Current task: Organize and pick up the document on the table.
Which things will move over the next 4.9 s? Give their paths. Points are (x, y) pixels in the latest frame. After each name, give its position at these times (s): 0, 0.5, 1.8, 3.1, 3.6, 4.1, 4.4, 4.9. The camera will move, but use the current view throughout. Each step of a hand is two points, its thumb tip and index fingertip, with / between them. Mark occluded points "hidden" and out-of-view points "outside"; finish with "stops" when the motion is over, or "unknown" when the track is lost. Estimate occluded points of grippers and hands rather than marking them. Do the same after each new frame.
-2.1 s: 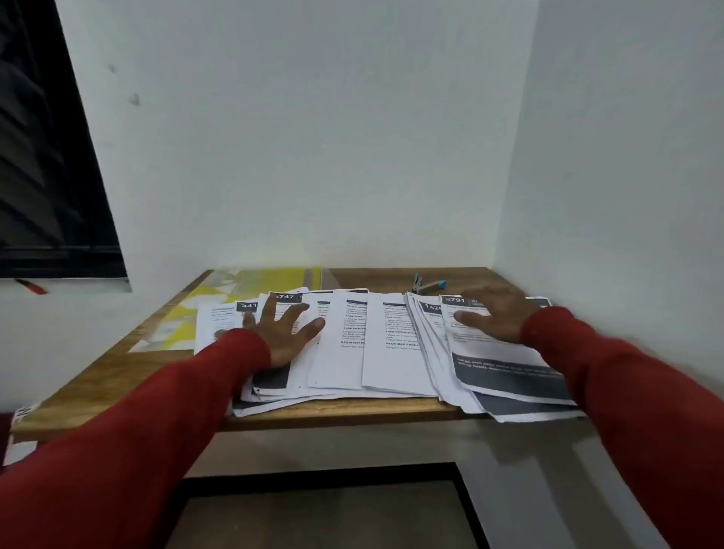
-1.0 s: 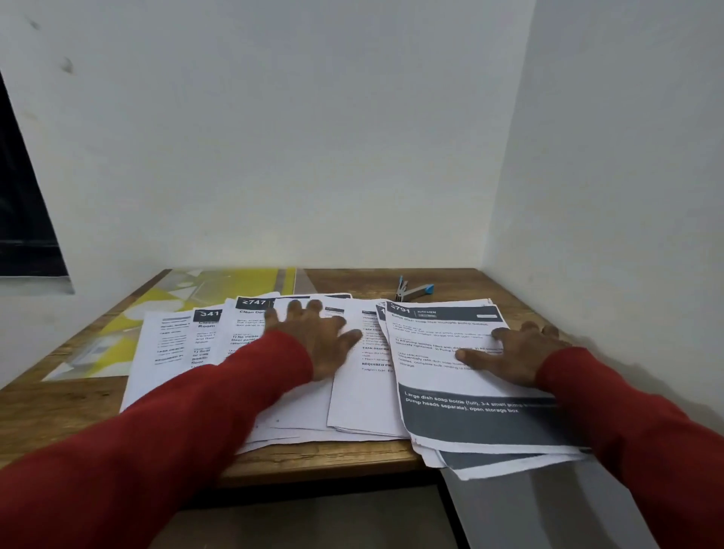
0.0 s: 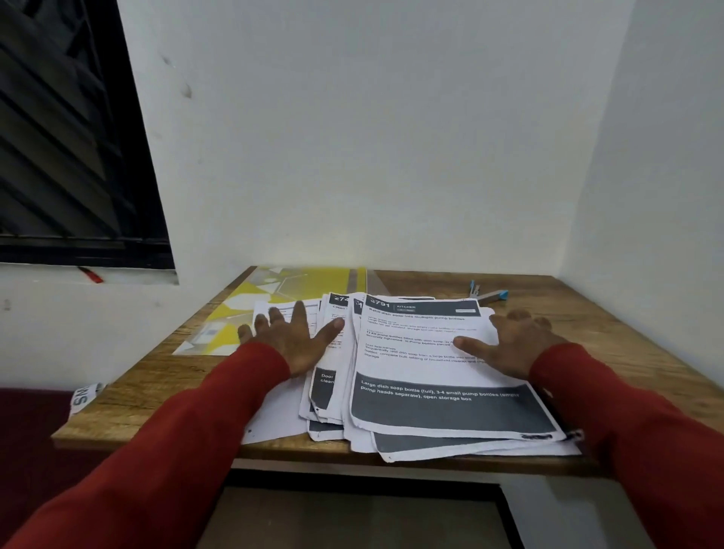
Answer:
stack of printed papers: (390, 374) (393, 375) (390, 380) (451, 251) (444, 248) (455, 238) (462, 244) (446, 245)
dark-banded sheet 3791: (441, 364) (407, 363) (396, 365) (458, 251) (448, 248) (458, 238) (466, 242) (452, 245)
left hand: (342, 323)/(302, 307) (347, 316)/(309, 295) (349, 323)/(297, 280) (410, 237)/(396, 219) (410, 201)/(381, 183) (412, 207)/(394, 195) (414, 256)/(403, 239) (415, 249)/(403, 233)
right hand: (447, 338)/(485, 331) (428, 336)/(459, 319) (423, 355)/(436, 324) (490, 243)/(514, 212) (502, 229)/(529, 205) (503, 236)/(524, 203) (501, 271)/(520, 237) (470, 164)/(499, 61)

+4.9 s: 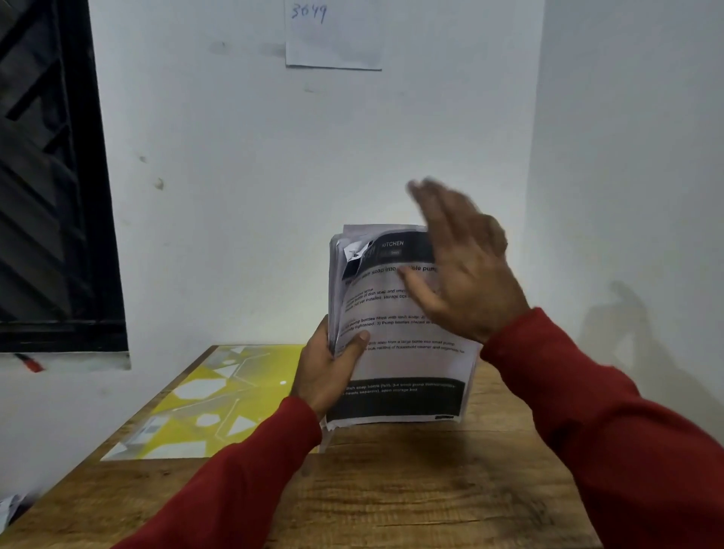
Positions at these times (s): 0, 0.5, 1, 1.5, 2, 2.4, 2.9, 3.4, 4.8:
stack of printed papers: (396, 328) (402, 349) (406, 347) (362, 372) (366, 338) (364, 347) (372, 384) (373, 383) (377, 378)
dark-banded sheet 3791: (402, 328) (405, 349) (406, 347) (362, 367) (368, 333) (366, 345) (374, 381) (375, 378) (382, 370)
left hand: (368, 333)/(357, 318) (373, 324)/(362, 318) (359, 326)/(360, 326) (318, 345)/(320, 347) (332, 354)/(332, 351) (331, 361)/(335, 354) (335, 370)/(340, 370) (342, 384)/(343, 373) (333, 351)/(338, 372)
right hand: (406, 265)/(420, 188) (359, 296)/(335, 231) (445, 303)/(446, 299) (398, 365)/(395, 346) (417, 344)/(407, 331) (415, 354)/(408, 335) (420, 354)/(413, 340) (421, 352)/(414, 343) (419, 353)/(420, 339)

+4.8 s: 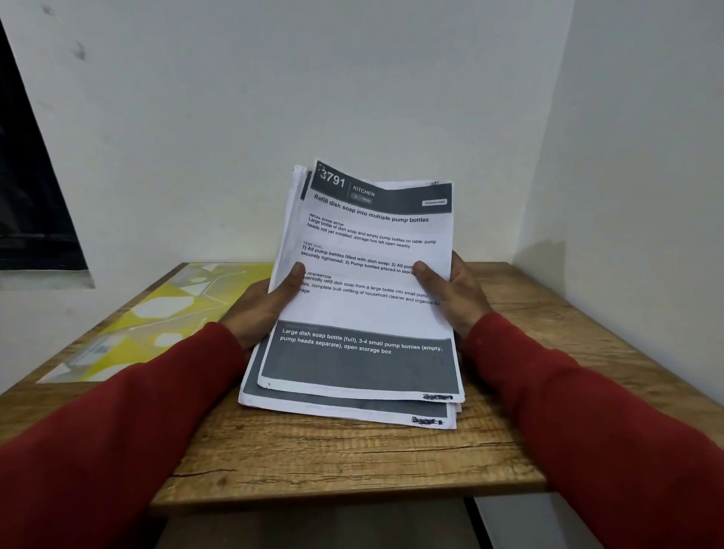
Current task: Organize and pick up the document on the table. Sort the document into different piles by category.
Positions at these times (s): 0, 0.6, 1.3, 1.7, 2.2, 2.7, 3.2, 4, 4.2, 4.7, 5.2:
stack of printed papers: (362, 294) (359, 295) (357, 291) (355, 292) (355, 297) (357, 297) (356, 281) (325, 334) (327, 290) (316, 285) (273, 307)
dark-banded sheet 3791: (369, 285) (369, 285) (370, 281) (369, 278) (368, 277) (370, 280) (378, 267) (411, 248) (488, 231) (463, 240) (381, 283)
dark-banded sheet 1426: hidden hidden hidden hidden hidden hidden hidden (331, 345) (331, 290) (320, 287) (270, 307)
left hand: (308, 261)/(317, 288) (310, 270)/(316, 286) (303, 268)/(315, 284) (311, 266)/(314, 285) (313, 273)/(317, 286) (310, 276)/(316, 287) (308, 267)/(314, 277) (294, 263)/(309, 285) (268, 261)/(281, 275) (260, 265)/(274, 280) (265, 270)/(278, 283)
right hand: (413, 268)/(415, 252) (413, 265)/(414, 250) (416, 262)/(415, 246) (417, 261)/(416, 242) (414, 260)/(415, 245) (414, 260)/(413, 246) (422, 252)/(416, 240) (450, 245)/(446, 241) (508, 239)/(506, 238) (487, 243)/(486, 241) (423, 266)/(414, 261)

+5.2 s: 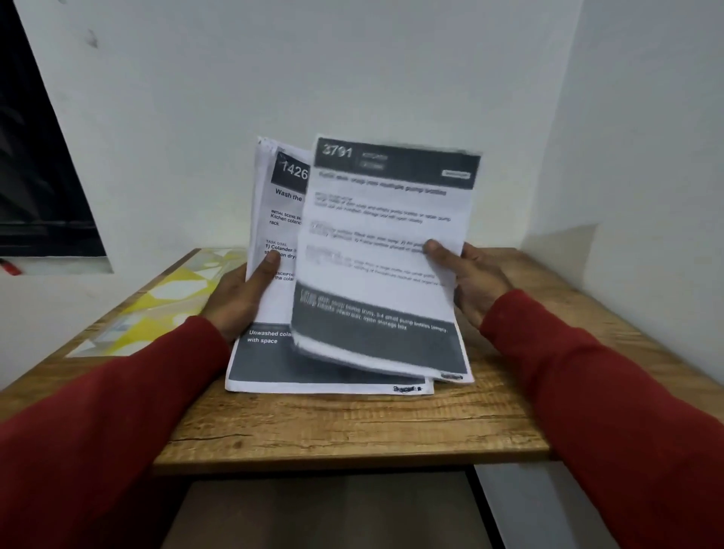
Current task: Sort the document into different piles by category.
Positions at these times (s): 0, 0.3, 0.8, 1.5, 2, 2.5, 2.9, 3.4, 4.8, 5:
stack of printed papers: (283, 289) (262, 315) (275, 289) (327, 290) (331, 273) (313, 267) (307, 262) (304, 276) (108, 248) (158, 247)
dark-banded sheet 3791: (385, 258) (355, 296) (375, 279) (459, 231) (492, 217) (492, 294) (554, 329) stops
dark-banded sheet 1426: (281, 289) (264, 343) (274, 323) (366, 223) (404, 161) (418, 331) hidden hidden hidden hidden
white sheet marked 3: hidden hidden hidden (338, 303) (343, 279) (319, 272) (311, 267) (311, 271) (371, 326) (364, 333)
white sheet marked 2: hidden hidden hidden hidden hidden hidden hidden hidden (124, 247) (173, 247)
left hand: (275, 253)/(288, 266) (292, 278)/(296, 280) (285, 253)/(302, 265) (280, 255)/(290, 263) (280, 253)/(286, 262) (258, 247)/(266, 258) (248, 241)/(255, 250) (246, 247)/(269, 257) (40, 235)/(57, 237) (89, 236)/(112, 238)
right hand: (428, 249)/(420, 245) (396, 269)/(390, 269) (415, 257)/(415, 251) (489, 238)/(501, 226) (503, 239)/(513, 232) (518, 278)/(520, 249) (537, 293)/(549, 254) (361, 254)/(370, 250) (404, 318)/(416, 274) (375, 280)/(400, 245)

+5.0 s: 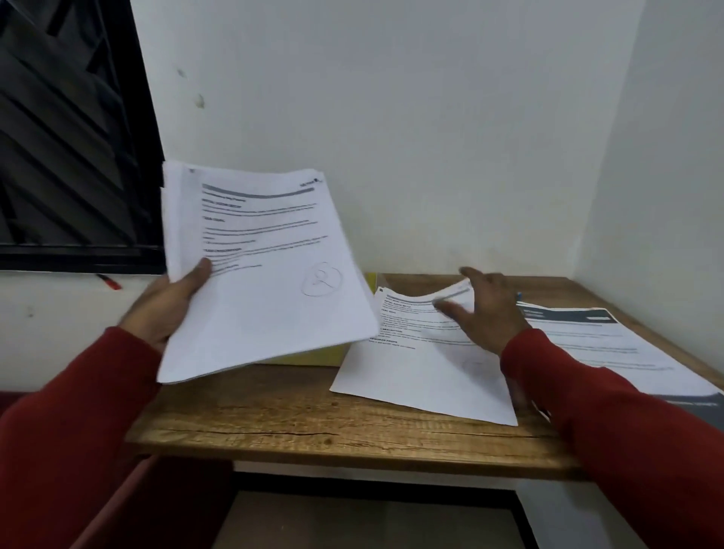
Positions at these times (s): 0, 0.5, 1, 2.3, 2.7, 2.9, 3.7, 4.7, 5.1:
stack of printed papers: (258, 272) (304, 331) (275, 283) (307, 305) (306, 304) (298, 318) (260, 316) (279, 293) (266, 273)
white sheet marked 3: (428, 353) (486, 390) (486, 390) (468, 416) (451, 297) (419, 366) (364, 426) (470, 427) (452, 427)
white sheet marked 2: (269, 272) (383, 278) (446, 337) (444, 343) (482, 208) (391, 268) (352, 305) (450, 350) (439, 348)
white sheet marked 5: hidden (293, 314) (280, 285) (313, 307) (310, 307) (301, 318) hidden hidden hidden
white sheet marked 4: hidden hidden hidden hidden hidden hidden hidden (288, 293) (275, 273)
left hand: (211, 262)/(225, 264) (290, 282)/(301, 280) (223, 272)/(235, 269) (260, 288)/(267, 287) (259, 289)/(266, 289) (273, 291)/(279, 290) (269, 283)/(279, 284) (222, 279)/(223, 281) (215, 272)/(225, 279)
right hand: (435, 305)/(458, 274) (447, 257)/(447, 281) (488, 310)/(488, 306) (449, 324)/(456, 313) (508, 216)/(512, 212) (412, 270)/(411, 265) (397, 289)/(398, 283) (480, 328)/(482, 317) (463, 322)/(466, 306)

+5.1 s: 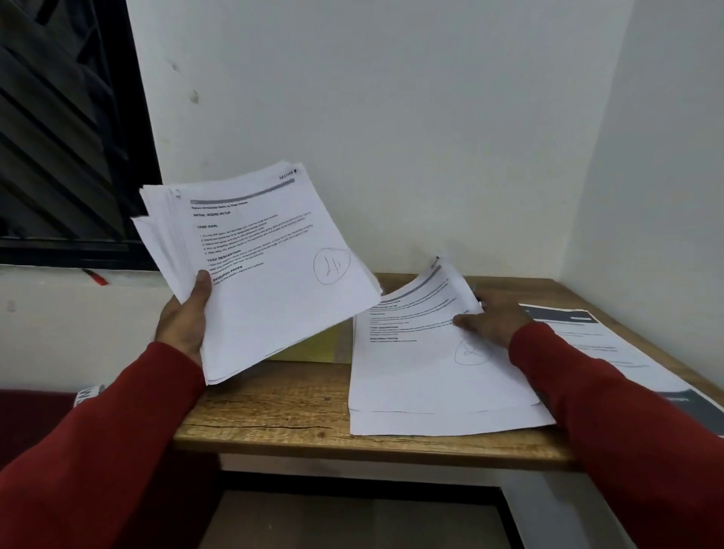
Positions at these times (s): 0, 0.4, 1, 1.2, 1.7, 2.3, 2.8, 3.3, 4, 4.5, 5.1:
stack of printed papers: (260, 269) (310, 293) (312, 302) (309, 299) (311, 299) (252, 305) (301, 293) (209, 244) (338, 300) (301, 287) (296, 270)
white sheet marked 2: (430, 345) (441, 361) (437, 360) (444, 342) (486, 228) (348, 320) (431, 269) (443, 358) (483, 394) (483, 394) hidden
white sheet marked 4: (269, 269) (315, 296) (319, 302) (316, 300) (319, 303) (316, 211) (387, 322) (460, 434) (443, 440) stops
white sheet marked 1: hidden hidden hidden hidden hidden hidden (307, 293) (225, 250) (366, 294) (483, 239) (443, 366)
left hand: (209, 268)/(219, 275) (256, 279)/(267, 282) (263, 285)/(265, 289) (260, 282)/(261, 287) (262, 284)/(264, 287) (263, 275)/(275, 282) (256, 270)/(263, 276) (152, 241)/(156, 246) (294, 276)/(305, 278) (244, 278)/(256, 280) (234, 259)/(245, 258)
right hand: (453, 320)/(457, 305) (422, 257)/(421, 277) (444, 334)/(460, 307) (466, 308)/(471, 303) (488, 248)/(497, 257) (387, 281)/(389, 287) (480, 243)/(496, 238) (469, 314)/(472, 319) (423, 271)/(425, 276) (518, 258)/(518, 264) (427, 273)/(435, 284)

